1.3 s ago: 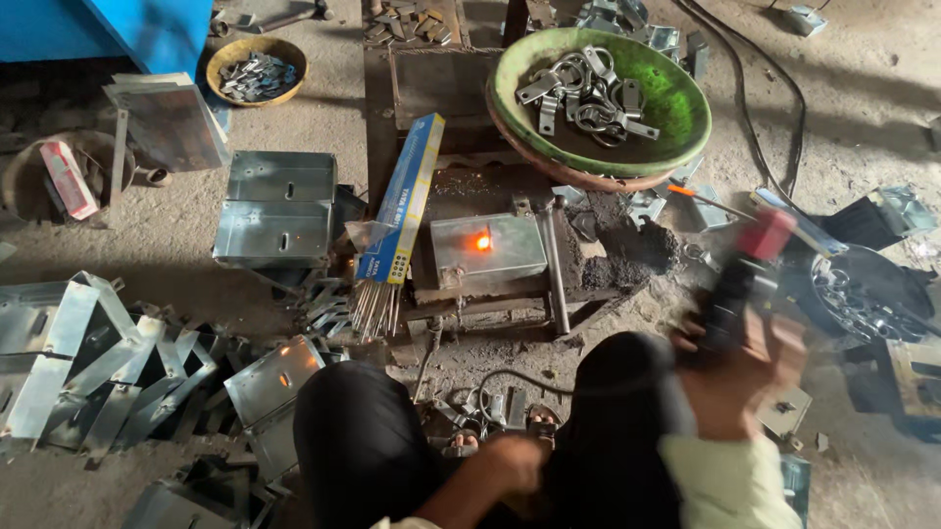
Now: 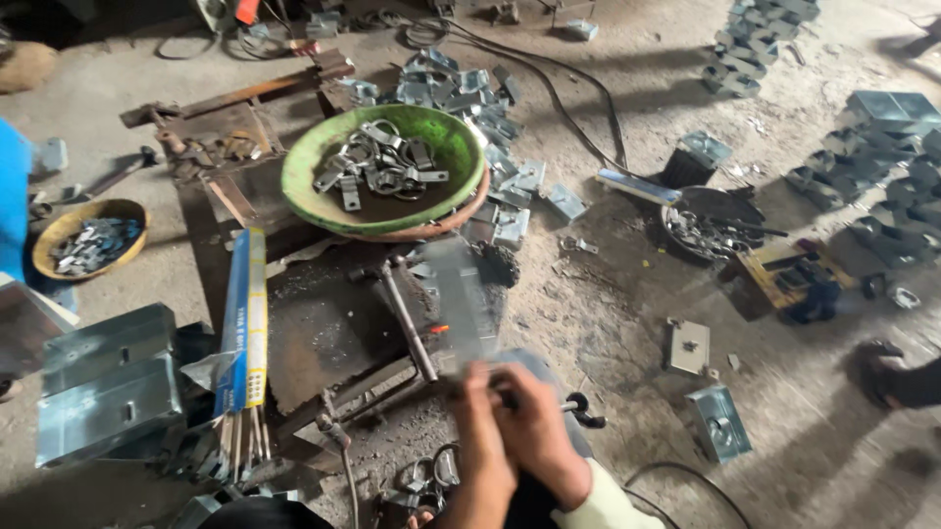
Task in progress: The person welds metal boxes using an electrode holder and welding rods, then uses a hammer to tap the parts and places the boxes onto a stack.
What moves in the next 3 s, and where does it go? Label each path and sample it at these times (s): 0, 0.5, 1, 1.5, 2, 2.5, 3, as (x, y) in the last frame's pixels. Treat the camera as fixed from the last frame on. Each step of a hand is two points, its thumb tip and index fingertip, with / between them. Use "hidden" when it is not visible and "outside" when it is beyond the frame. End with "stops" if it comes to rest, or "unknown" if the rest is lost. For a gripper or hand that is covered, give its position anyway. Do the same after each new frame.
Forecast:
slotted galvanized metal box: outside outside outside outside outside outside (330, 359)
left hand: (479, 375)/(479, 373) (396, 497)/(393, 477) (361, 512)/(368, 498) outside outside outside (275, 372)/(264, 343)
right hand: (493, 395)/(493, 367) (682, 408)/(689, 399) (546, 363)/(549, 353) (411, 438)/(400, 428) (395, 492)/(390, 469) (383, 495)/(379, 465) (391, 468)/(385, 440)

